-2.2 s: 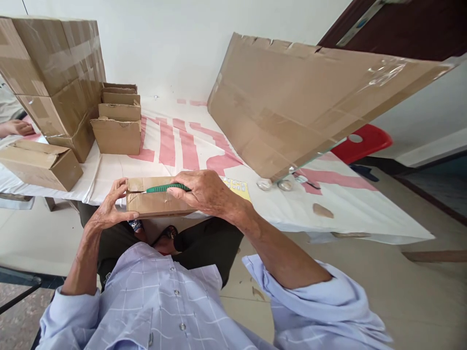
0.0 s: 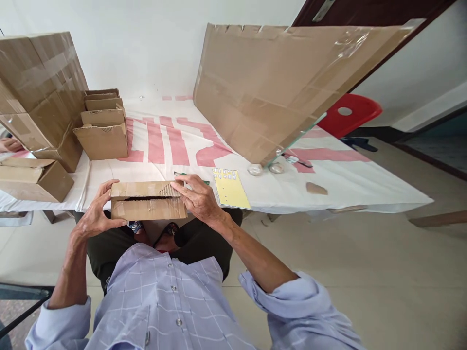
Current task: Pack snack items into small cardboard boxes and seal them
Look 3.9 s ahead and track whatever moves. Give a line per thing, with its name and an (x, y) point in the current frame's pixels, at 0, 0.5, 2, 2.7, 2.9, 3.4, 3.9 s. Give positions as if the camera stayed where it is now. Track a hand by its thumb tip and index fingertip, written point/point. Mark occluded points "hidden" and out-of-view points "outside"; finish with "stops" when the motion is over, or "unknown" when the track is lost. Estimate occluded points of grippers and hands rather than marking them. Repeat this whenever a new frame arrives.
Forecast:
left hand: (128, 222)/(125, 193) (126, 211)/(120, 182) (131, 204)/(126, 179) stops
right hand: (179, 188)/(166, 187) (175, 176)/(170, 169) (164, 178)/(163, 183) stops

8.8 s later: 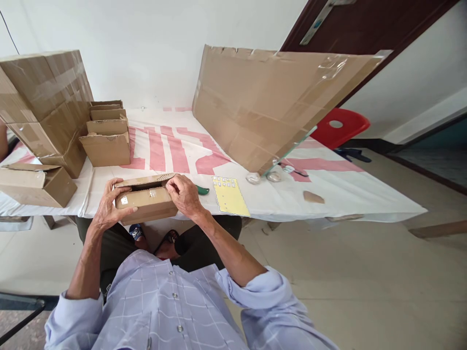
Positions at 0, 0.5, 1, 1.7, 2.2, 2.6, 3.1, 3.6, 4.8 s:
small brown cardboard box: (147, 199) (147, 200) (146, 199) (145, 200) (146, 200) (146, 200) (146, 201) (150, 200) (163, 201)
left hand: (137, 208)/(131, 190) (137, 209)/(131, 191) (137, 208)/(131, 192) (138, 209)/(131, 193) (138, 210)/(131, 194) (138, 210)/(131, 194) (138, 209)/(132, 193) (140, 209)/(131, 188) (146, 228)/(133, 182)
right hand: (169, 185)/(169, 191) (169, 185)/(169, 191) (170, 186)/(169, 192) (172, 187)/(171, 193) (172, 188)/(171, 193) (172, 188)/(171, 193) (172, 187)/(172, 192) (174, 183)/(171, 183) (176, 208)/(177, 192)

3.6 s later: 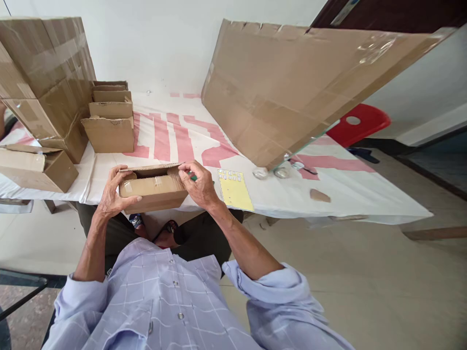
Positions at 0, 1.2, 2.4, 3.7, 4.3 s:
small brown cardboard box: (153, 189) (160, 192) (169, 189) (158, 192) (154, 188)
left hand: (143, 198)/(134, 176) (149, 217)/(136, 170) (159, 207)/(145, 166) (132, 209)/(127, 173) (129, 203)/(129, 171)
right hand: (179, 172)/(176, 172) (179, 199)/(181, 182) (184, 195)/(186, 176) (178, 205)/(174, 211) (168, 190)/(165, 189)

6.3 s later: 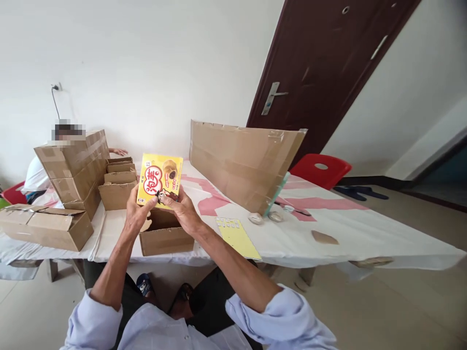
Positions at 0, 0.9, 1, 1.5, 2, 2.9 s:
yellow snack box: (160, 181) (144, 187) (143, 191) (143, 201) (142, 199) (100, 212)
left hand: (157, 197)/(145, 183) (137, 199)/(121, 182) (139, 202)/(123, 186) (140, 211)/(130, 199) (138, 208)/(129, 196) (98, 227)/(86, 218)
right hand: (160, 196)/(165, 188) (156, 195)/(157, 186) (153, 197)/(155, 189) (151, 206)/(155, 201) (148, 202)/(153, 199) (166, 222)/(166, 219)

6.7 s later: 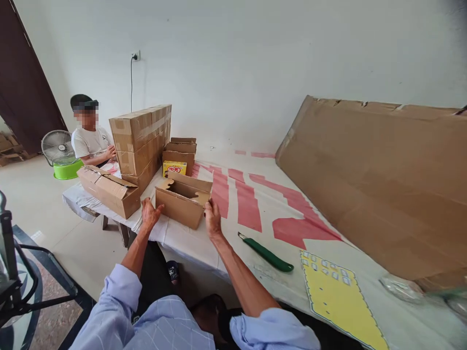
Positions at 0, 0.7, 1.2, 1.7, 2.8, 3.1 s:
small brown cardboard box: (182, 200) (181, 166) (183, 163) stops
left hand: (164, 208)/(159, 203) (176, 183)/(167, 183) unknown
right hand: (204, 200)/(200, 197) (188, 211)/(186, 207) (190, 213)/(187, 213) (190, 215)/(188, 216) (257, 244)/(256, 234) (297, 262)/(303, 251)

